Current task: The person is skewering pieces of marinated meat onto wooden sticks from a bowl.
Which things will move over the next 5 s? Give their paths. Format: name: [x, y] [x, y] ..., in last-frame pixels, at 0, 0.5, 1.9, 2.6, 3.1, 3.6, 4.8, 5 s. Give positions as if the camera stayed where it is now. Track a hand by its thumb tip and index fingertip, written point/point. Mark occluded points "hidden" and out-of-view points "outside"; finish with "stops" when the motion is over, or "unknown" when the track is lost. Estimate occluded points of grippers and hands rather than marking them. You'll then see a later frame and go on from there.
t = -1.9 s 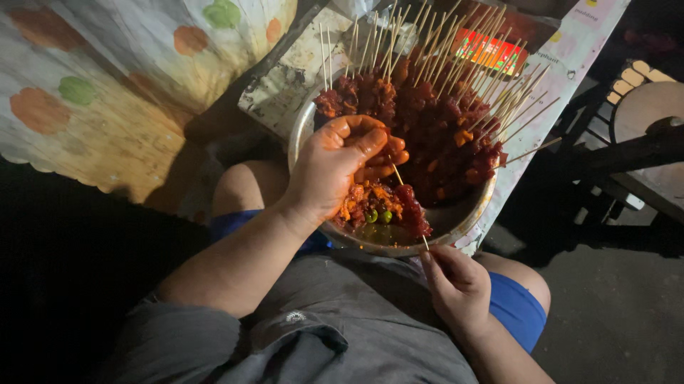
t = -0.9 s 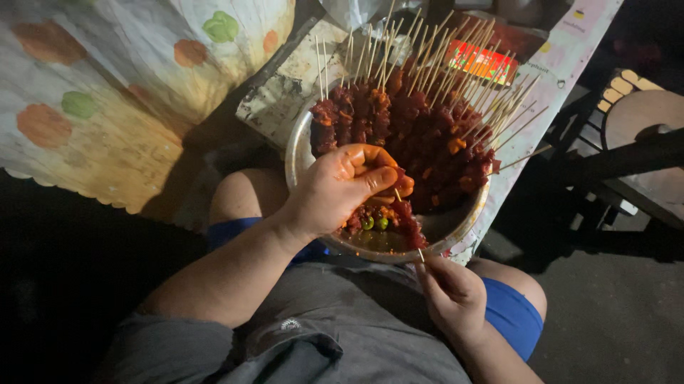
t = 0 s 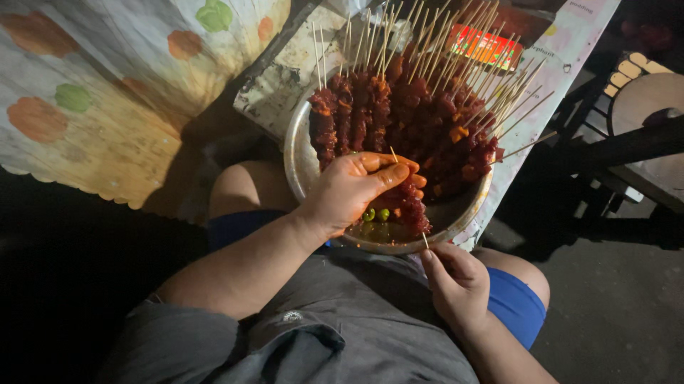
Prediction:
wooden skewer with marinated meat: [411, 205] [415, 191] [432, 189] [427, 189] [424, 189] [422, 189] [399, 195] [399, 194]
dark red marinated meat piece: [401, 182] [408, 162] [427, 156] [420, 159] [417, 159] [415, 159] [389, 169] [390, 169]
small marinated meat piece: hidden hidden hidden hidden [355, 172] [359, 168] [376, 143] [378, 144]
left hand: [402, 170]/[418, 167] [421, 202]/[427, 189] [355, 181]/[360, 169] [338, 186]/[339, 181] [357, 179]/[351, 172] [364, 175]/[371, 167] [375, 133]/[379, 127] [379, 136]/[381, 131]
right hand: [426, 257]/[426, 250] [425, 250]/[423, 246] [439, 248]/[437, 242] [435, 251]/[432, 243] [434, 251]/[430, 245] [434, 251]/[431, 243] [420, 254]/[418, 246] [421, 254]/[422, 245]

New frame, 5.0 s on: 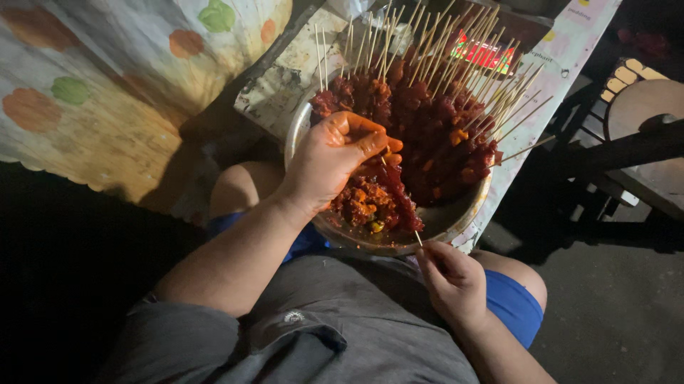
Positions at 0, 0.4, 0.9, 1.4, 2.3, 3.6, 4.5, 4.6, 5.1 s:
wooden skewer with marinated meat: [400, 196] [403, 198] [404, 200] [406, 200] [406, 206] [410, 200] [413, 193] [413, 193] [428, 178]
dark red marinated meat piece: [390, 172] [393, 180] [395, 183] [397, 182] [396, 189] hidden [408, 173] [408, 173] [424, 158]
small marinated meat piece: [379, 146] [390, 160] [393, 162] [390, 157] [392, 159] [396, 161] [404, 150] [403, 150] [419, 135]
left hand: [381, 139]/[383, 133] [389, 151]/[394, 149] [395, 153]/[396, 145] [384, 150]/[387, 140] [382, 144]/[391, 146] [413, 182]/[422, 182] [429, 227]/[435, 187] [428, 227]/[434, 187] [366, 146]/[363, 115]
right hand: [420, 256]/[421, 247] [421, 255]/[423, 249] [422, 256]/[423, 251] [423, 258]/[424, 250] [423, 261]/[423, 256] [423, 261]/[422, 251] [424, 253]/[423, 250] [425, 253]/[424, 248] [443, 254]/[444, 245]

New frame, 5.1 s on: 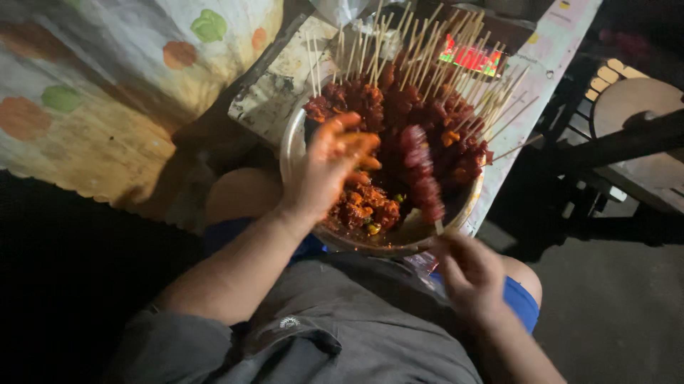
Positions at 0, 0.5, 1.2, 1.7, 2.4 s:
wooden skewer with marinated meat: [423, 179] [419, 129] hidden hidden hidden
left hand: [361, 150]/[358, 119] [339, 148]/[329, 112] [359, 160]/[355, 130] [355, 165]/[351, 137] [355, 156]/[355, 130]
right hand: [440, 253]/[440, 244] [468, 114]/[459, 109] [571, 123]/[579, 116] [483, 136]/[495, 142] [520, 99]/[514, 107]

